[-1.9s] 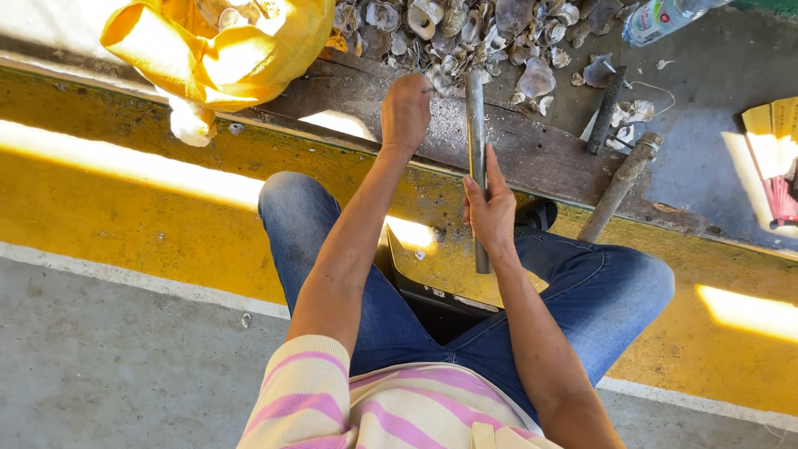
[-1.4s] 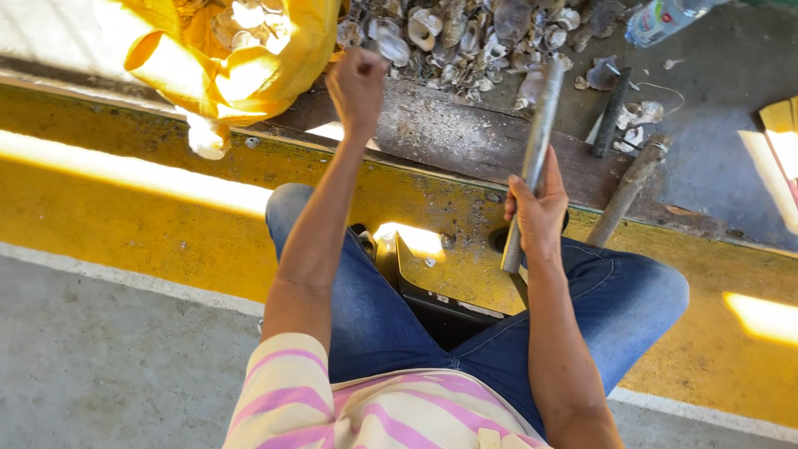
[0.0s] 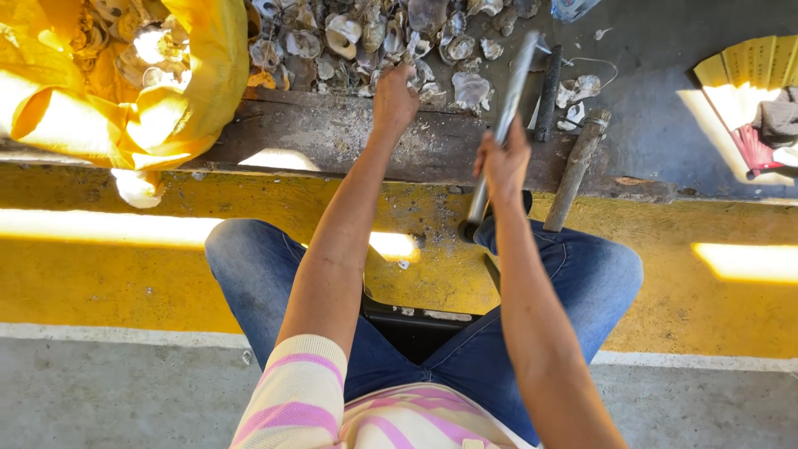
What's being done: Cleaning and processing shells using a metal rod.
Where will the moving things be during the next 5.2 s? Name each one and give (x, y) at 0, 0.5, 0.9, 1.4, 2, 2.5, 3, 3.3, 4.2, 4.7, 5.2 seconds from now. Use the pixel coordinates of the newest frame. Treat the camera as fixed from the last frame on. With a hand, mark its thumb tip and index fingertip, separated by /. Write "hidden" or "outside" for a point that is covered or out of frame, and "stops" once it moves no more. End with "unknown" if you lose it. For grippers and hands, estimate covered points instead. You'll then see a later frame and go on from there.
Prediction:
metal rod with a spike: (501, 132) (470, 144) (509, 165) (497, 162) (374, 211) (370, 210) (370, 217) (375, 204) (383, 193) (369, 226) (381, 198)
gray-white oyster shell: hidden hidden hidden (391, 103) (324, 148) (331, 149) (338, 154) (337, 144) (337, 141) (339, 149) (331, 134)
left hand: (407, 97)/(414, 75) (425, 93)/(425, 68) (443, 85)/(439, 86) (388, 112)/(382, 104) (325, 144)/(324, 147) (325, 144)/(325, 147) (328, 145)/(328, 148) (329, 146)/(327, 149) (328, 145)/(326, 146) (326, 140)/(325, 144) (325, 136)/(324, 135)
right hand: (481, 138)/(505, 106) (459, 151)/(474, 121) (497, 172)/(513, 143) (480, 190)/(505, 149) (371, 219)/(377, 185) (374, 219)/(380, 185) (376, 226)/(377, 192) (378, 220)/(384, 185) (384, 219)/(393, 183) (366, 224)/(370, 197) (385, 214)/(378, 183)

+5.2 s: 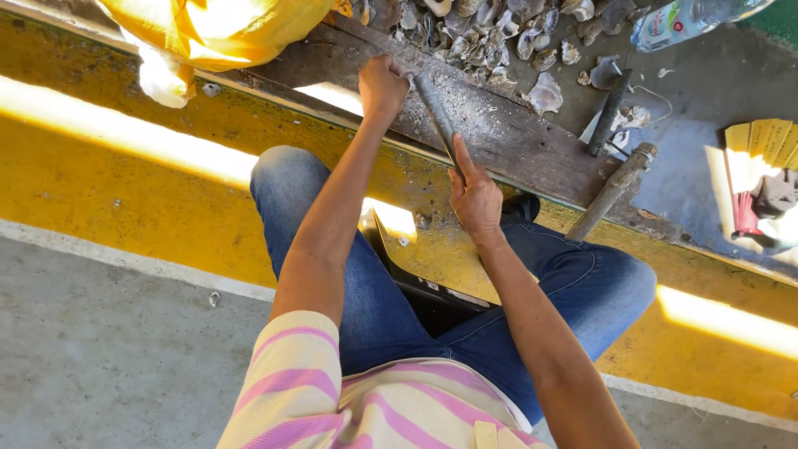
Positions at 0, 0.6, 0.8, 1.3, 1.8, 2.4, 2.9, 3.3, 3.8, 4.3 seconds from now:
metal rod with a spike: (455, 152) (457, 160) (457, 168) (546, 184) (506, 181) (488, 178) (488, 182) (481, 196) (482, 197) (504, 189)
gray-white oyster shell: (409, 80) (408, 69) (415, 81) (447, 64) (445, 104) (445, 107) (447, 104) (447, 112) (443, 110) (454, 92)
left hand: (402, 79)/(402, 78) (401, 84)/(403, 75) (406, 89)/(407, 78) (440, 73)/(438, 60) (436, 111)/(436, 108) (438, 110)/(438, 108) (440, 110)/(438, 104) (449, 123)/(448, 113) (446, 120)/(445, 109) (450, 105)/(455, 97)
right hand: (450, 171)/(460, 136) (445, 171)/(458, 133) (453, 158)/(467, 134) (535, 187)/(562, 153) (500, 191)/(523, 158) (486, 188)/(502, 156) (482, 192)/(500, 159) (475, 195)/(495, 167) (477, 194)/(500, 164) (494, 194)/(513, 159)

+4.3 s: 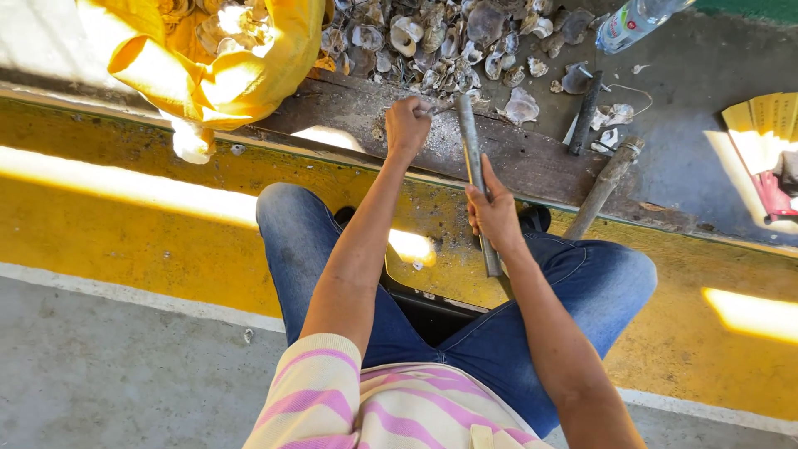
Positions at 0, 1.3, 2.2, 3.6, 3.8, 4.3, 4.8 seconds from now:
metal rod with a spike: (478, 186) (565, 140) (558, 111) (414, 191) (415, 182) stops
left hand: (424, 119)/(427, 111) (433, 39)/(439, 21) (477, 74)/(481, 65) (371, 135)/(365, 135) (376, 136)/(369, 140) stops
right hand: (468, 191)/(483, 158) (553, 141)/(584, 120) (552, 112)/(572, 95) (411, 198)/(425, 167) stops

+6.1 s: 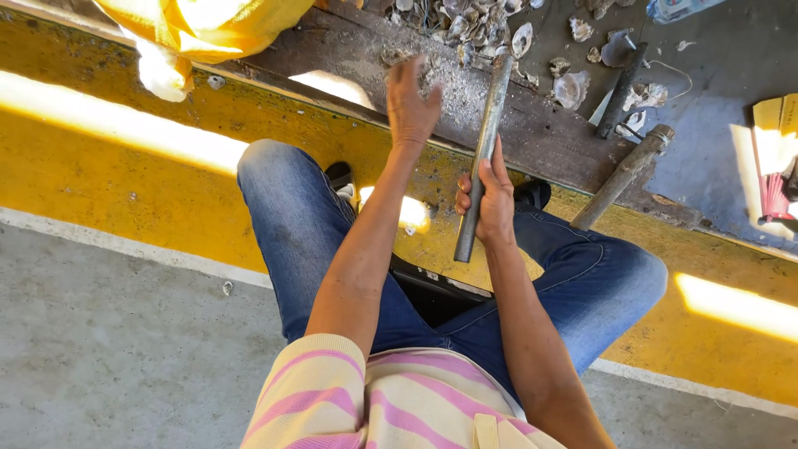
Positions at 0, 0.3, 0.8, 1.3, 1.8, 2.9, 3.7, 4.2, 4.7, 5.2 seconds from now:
metal rod with a spike: (483, 158) (494, 155) (495, 140) (502, 133) (515, 128) (604, 114) (615, 105) (632, 113) (647, 116) (642, 105)
small round gray shell: hidden (479, 46) (467, 35) (470, 24) (458, 11) hidden hidden hidden hidden hidden
small dark shell fragment: hidden hidden hidden hidden hidden (426, 66) (437, 64) (435, 56) (550, 40) hidden
left hand: (432, 82)/(420, 60) (486, 67)/(477, 23) (479, 45)/(471, 28) (464, 33)/(461, 36) (459, 25)/(458, 27) (405, 62)/(408, 54) (429, 79)/(439, 55) (428, 67)/(433, 47) (546, 50)/(551, 24) (519, 68)/(519, 57)
right hand: (485, 163)/(498, 135) (492, 161)/(509, 133) (481, 161)/(512, 126) (487, 161)/(519, 126) (498, 157)/(533, 122) (574, 133)/(618, 109) (585, 124)/(630, 104) (600, 128)/(646, 111) (616, 127)/(660, 114) (612, 119)/(655, 106)

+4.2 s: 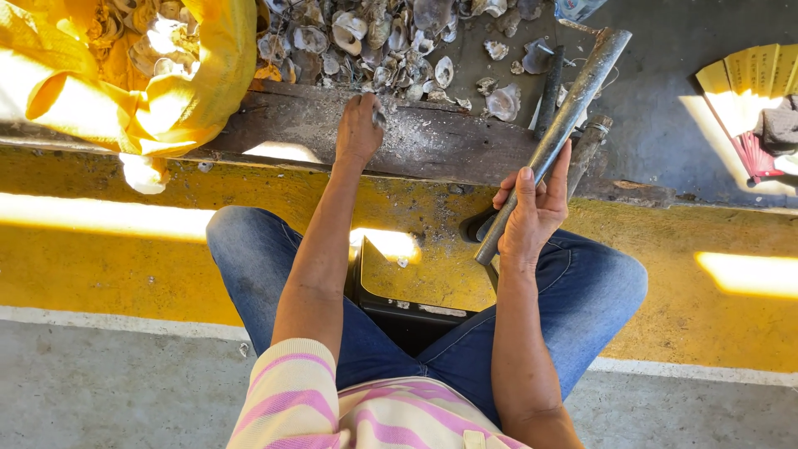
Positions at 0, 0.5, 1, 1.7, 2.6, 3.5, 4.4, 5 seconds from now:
metal rod with a spike: (550, 147) (565, 147) (560, 137) (558, 132) (436, 198) (398, 209) (396, 210) (403, 210)
small dark shell fragment: (379, 116) (482, 80) hidden hidden hidden hidden hidden hidden
white and brown oyster shell: hidden hidden hidden hidden (378, 134) (307, 131) (360, 139) (359, 133)
left hand: (376, 125)/(376, 108) (482, 88)/(480, 64) (467, 104)/(465, 93) (421, 83)/(423, 76) (377, 147)/(361, 141) (302, 148)/(303, 144) (341, 144)/(347, 146) (352, 138)/(352, 136)
right hand: (522, 168)/(566, 141) (537, 164)/(581, 141) (533, 157)/(576, 133) (530, 155)/(572, 131) (430, 212)/(445, 175) (395, 217)/(400, 185) (403, 221)/(409, 189) (402, 220)/(408, 187)

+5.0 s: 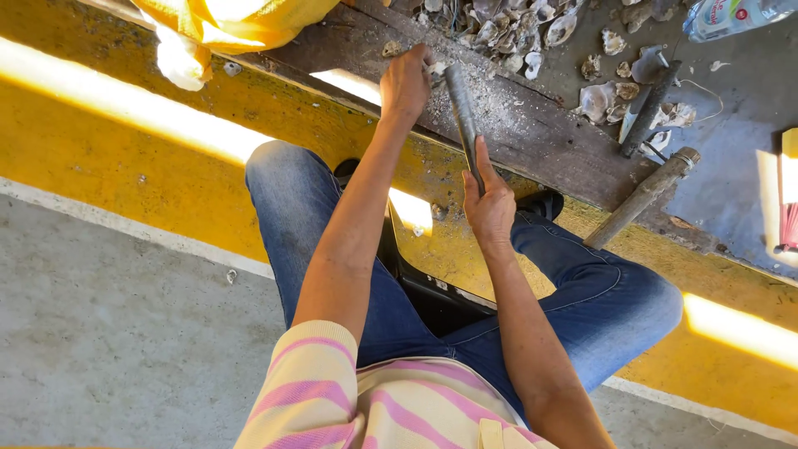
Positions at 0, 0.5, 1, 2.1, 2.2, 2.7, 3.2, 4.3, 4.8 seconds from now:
metal rod with a spike: (474, 160) (498, 151) (536, 129) (631, 146) (616, 150) (488, 163) (451, 159) (463, 131) (458, 131)
small cupped gray shell: hidden hidden hidden (504, 42) (500, 49) (413, 62) (411, 73) (416, 69) (417, 58)
right hand: (468, 170)/(489, 137) (487, 167)/(511, 134) (525, 148)/(556, 114) (612, 158)/(649, 137) (600, 162)/(636, 138) (481, 176)/(502, 141) (446, 174)/(463, 140) (451, 166)/(471, 133) (448, 167)/(467, 132)

